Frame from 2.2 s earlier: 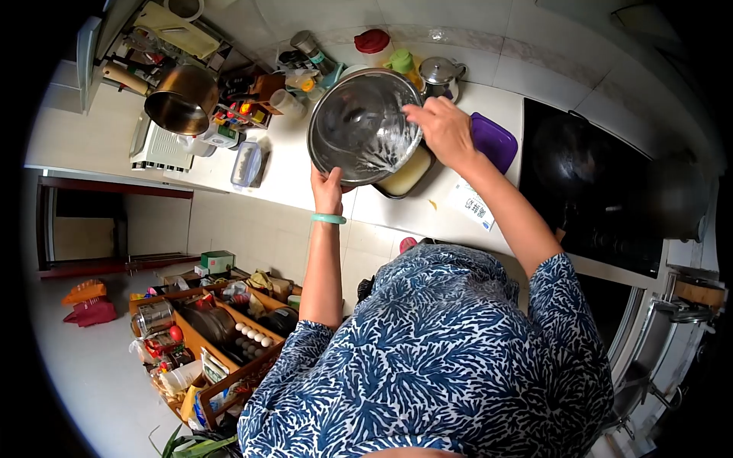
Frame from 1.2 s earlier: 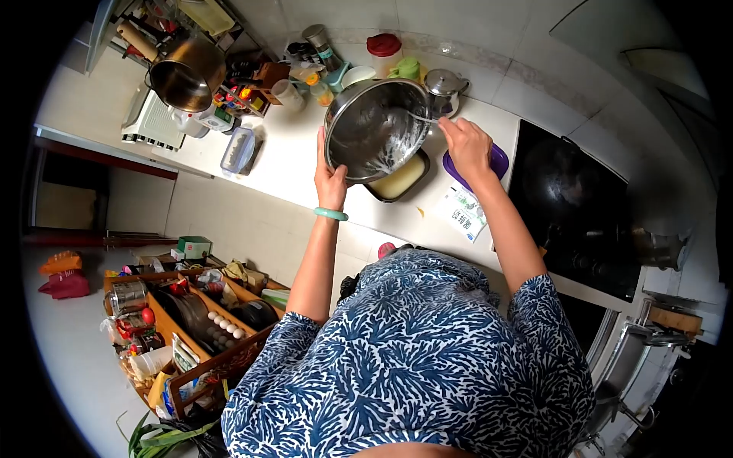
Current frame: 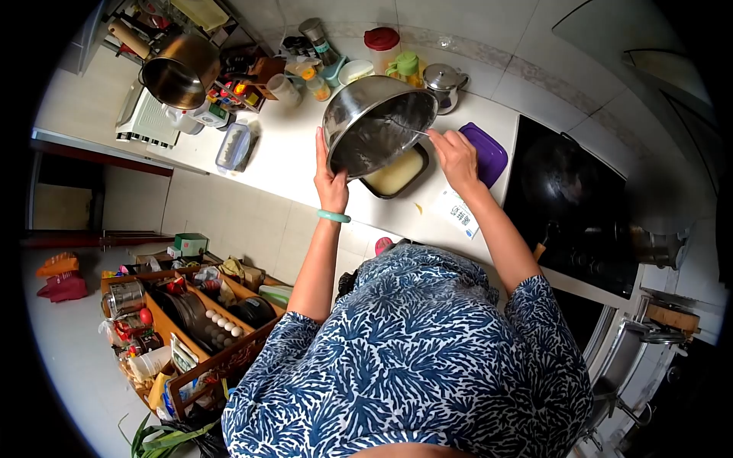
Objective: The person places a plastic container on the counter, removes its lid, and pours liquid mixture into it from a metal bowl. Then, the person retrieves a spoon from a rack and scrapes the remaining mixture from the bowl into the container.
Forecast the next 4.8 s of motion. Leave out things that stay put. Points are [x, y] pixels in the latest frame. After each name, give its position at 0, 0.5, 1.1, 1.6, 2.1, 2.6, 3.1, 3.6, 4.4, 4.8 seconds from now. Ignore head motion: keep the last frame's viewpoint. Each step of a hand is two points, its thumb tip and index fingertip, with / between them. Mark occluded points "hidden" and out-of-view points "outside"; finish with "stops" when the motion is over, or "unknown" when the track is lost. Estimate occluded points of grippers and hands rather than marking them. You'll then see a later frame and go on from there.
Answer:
metal spoon: [408, 127] [406, 134] [410, 134] [412, 144] [421, 154] [419, 156] [410, 165] [434, 115] [422, 127] [424, 111]
right hand: [433, 143]/[428, 135] [436, 146]/[424, 137] [431, 144]/[424, 139] [437, 148]/[429, 143] [443, 160]/[439, 155] [441, 171]/[439, 165] [436, 177]/[433, 170] [461, 146]/[450, 123] [444, 139]/[442, 138] [450, 111]/[451, 114]

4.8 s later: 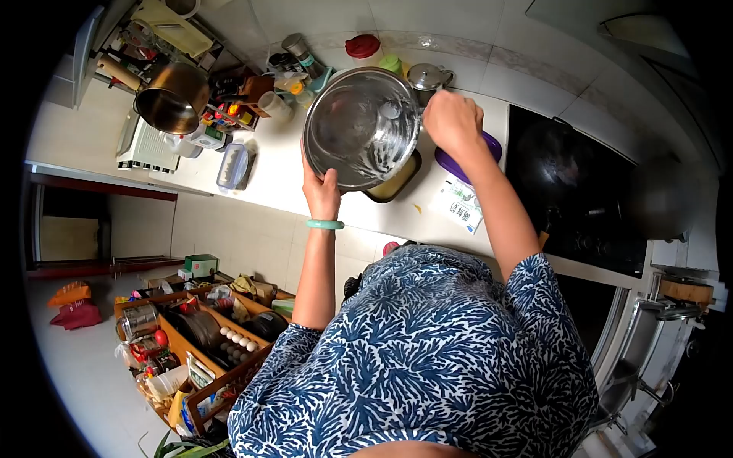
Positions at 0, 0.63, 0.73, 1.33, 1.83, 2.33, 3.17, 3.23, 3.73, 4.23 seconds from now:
metal spoon: [408, 112] [389, 102] [379, 109] [332, 146] [345, 155] [368, 166] [377, 151] [384, 145] [384, 126] [396, 128]
left hand: [331, 174]/[305, 140] [339, 177]/[316, 141] [339, 177]/[317, 141] [337, 177]/[320, 146] [330, 175]/[320, 149] [327, 172]/[311, 146] [330, 174]/[301, 139] stops
right hand: [433, 109]/[435, 112] [405, 80]/[411, 81] [397, 85]/[400, 86] [355, 155]/[358, 148] [377, 165]/[378, 156] [400, 177]/[396, 164] [410, 159]/[406, 149] [415, 151]/[410, 141] [418, 133]/[415, 126] [430, 131]/[424, 122]

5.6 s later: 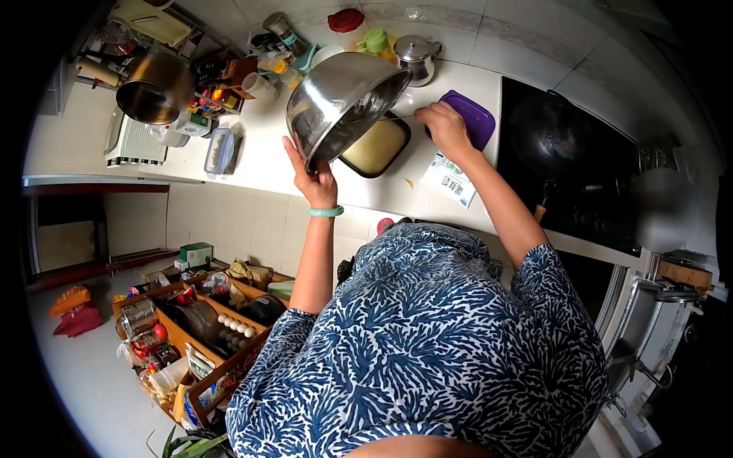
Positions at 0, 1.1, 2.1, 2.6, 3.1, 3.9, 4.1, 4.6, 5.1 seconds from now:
metal spoon: [395, 117] [385, 109] [385, 112] [372, 111] [377, 118] [380, 123] [388, 119] [399, 116] [395, 127]
right hand: [426, 117]/[418, 114] [411, 113]/[407, 110] [412, 114]/[407, 111] [407, 112]/[400, 107] [411, 117]/[408, 112] [416, 122]/[411, 115] [424, 121]/[420, 117] [422, 122]/[422, 119] [428, 132]/[430, 135]

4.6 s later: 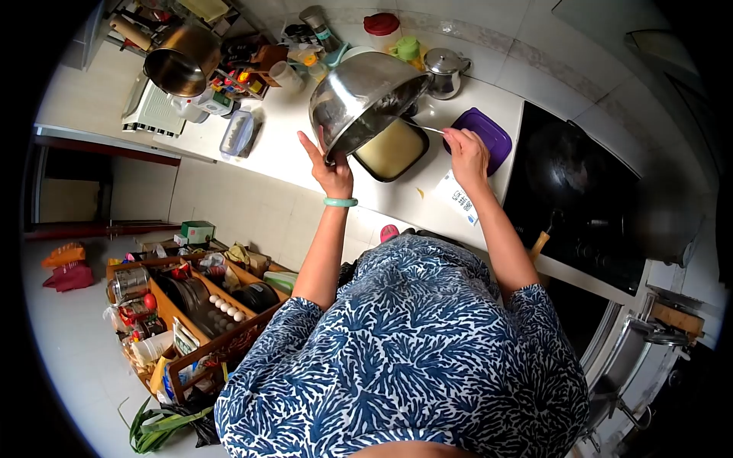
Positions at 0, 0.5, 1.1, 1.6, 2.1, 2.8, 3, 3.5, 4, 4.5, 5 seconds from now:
stainless steel mixing bowl: [364, 102] [360, 101] [372, 107] [336, 99] [348, 103] [374, 107] [373, 105] [373, 105] [370, 105] [370, 102] [377, 103]
metal spoon: [425, 127] [419, 138] [399, 143] [409, 143] [410, 118] [406, 92] [415, 111] [418, 98] [426, 98] [397, 118] [370, 92]
left hand: [335, 151]/[294, 133] [334, 148]/[294, 131] [344, 151]/[314, 135] [320, 148]/[280, 137] [327, 150]/[290, 127] [345, 151]/[334, 129] [341, 150]/[327, 124] [337, 151]/[315, 116] [333, 149]/[309, 106] [333, 147]/[314, 119] [336, 140]/[327, 118]
right hand: [446, 137]/[446, 134] [451, 148]/[452, 151] [423, 155]/[424, 156] [439, 166]/[441, 160] [440, 135]/[441, 132] [432, 109]/[426, 102] [445, 119]/[439, 112] [450, 109]/[443, 101] [453, 118]/[454, 111] [430, 131]/[425, 125] [416, 102]/[406, 94]

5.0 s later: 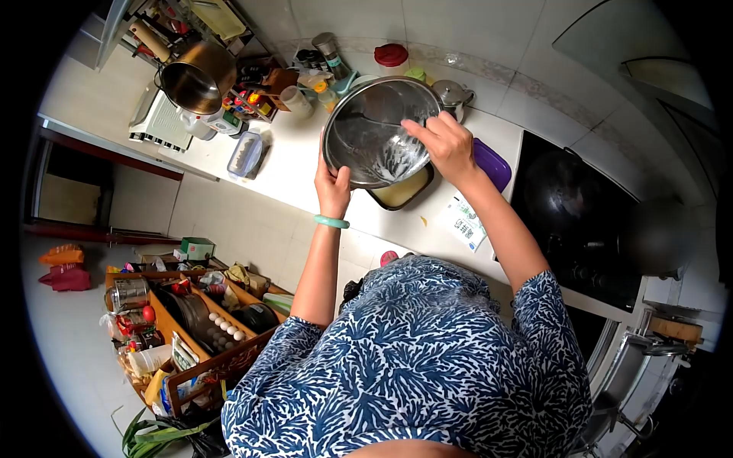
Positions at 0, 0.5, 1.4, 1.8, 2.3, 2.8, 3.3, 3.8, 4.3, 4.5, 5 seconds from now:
metal spoon: [377, 123] [384, 138] [383, 162] [389, 159] [410, 129] [410, 141] [422, 115] [423, 121] [409, 143] [411, 148] [415, 154]
left hand: [343, 166]/[334, 145] [342, 172]/[323, 133] [344, 170]/[311, 148] [342, 171]/[309, 149] [344, 172]/[314, 143] [345, 174]/[316, 144] [346, 174]/[320, 138] [346, 174]/[317, 142] [347, 174]/[317, 144] stops
right hand: [419, 132]/[409, 125] [434, 140]/[419, 135] [414, 175]/[410, 178] [416, 167]/[417, 176] [430, 143]/[443, 153] [428, 152]/[439, 159] [457, 151]/[440, 123] [446, 144]/[443, 130] [431, 160]/[424, 147] [434, 161]/[429, 148] [441, 170]/[434, 155]

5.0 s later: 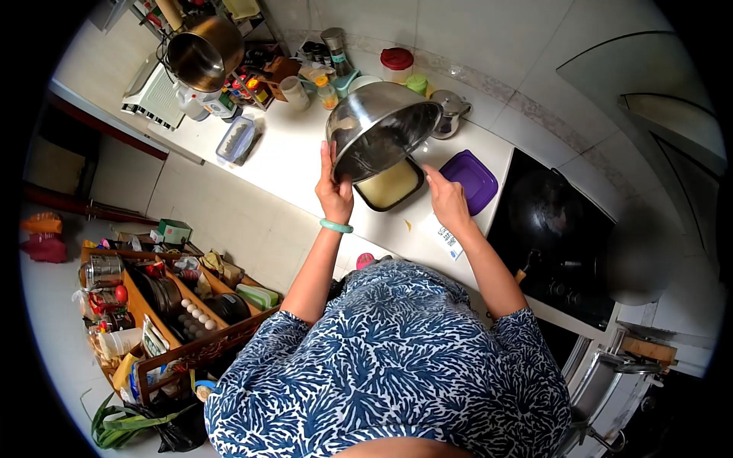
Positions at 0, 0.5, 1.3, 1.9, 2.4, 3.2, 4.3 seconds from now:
stainless steel mixing bowl: [380, 131] [379, 132] [384, 134] [381, 137] [377, 137] [364, 142] [359, 143]
metal spoon: [411, 159] [409, 158] [404, 146] [406, 148] [401, 162] [370, 186] [372, 183]
left hand: [342, 174]/[320, 142] [341, 176]/[319, 144] [339, 175]/[316, 143] [339, 174]/[315, 144] [337, 173]/[317, 146] [339, 179]/[310, 155] [339, 189]/[308, 166]
right hand: [435, 177]/[430, 162] [430, 181]/[426, 165] [433, 169]/[421, 154] [434, 166]/[423, 155] [428, 173]/[425, 170] [387, 208]/[386, 207] [378, 217]/[378, 214]

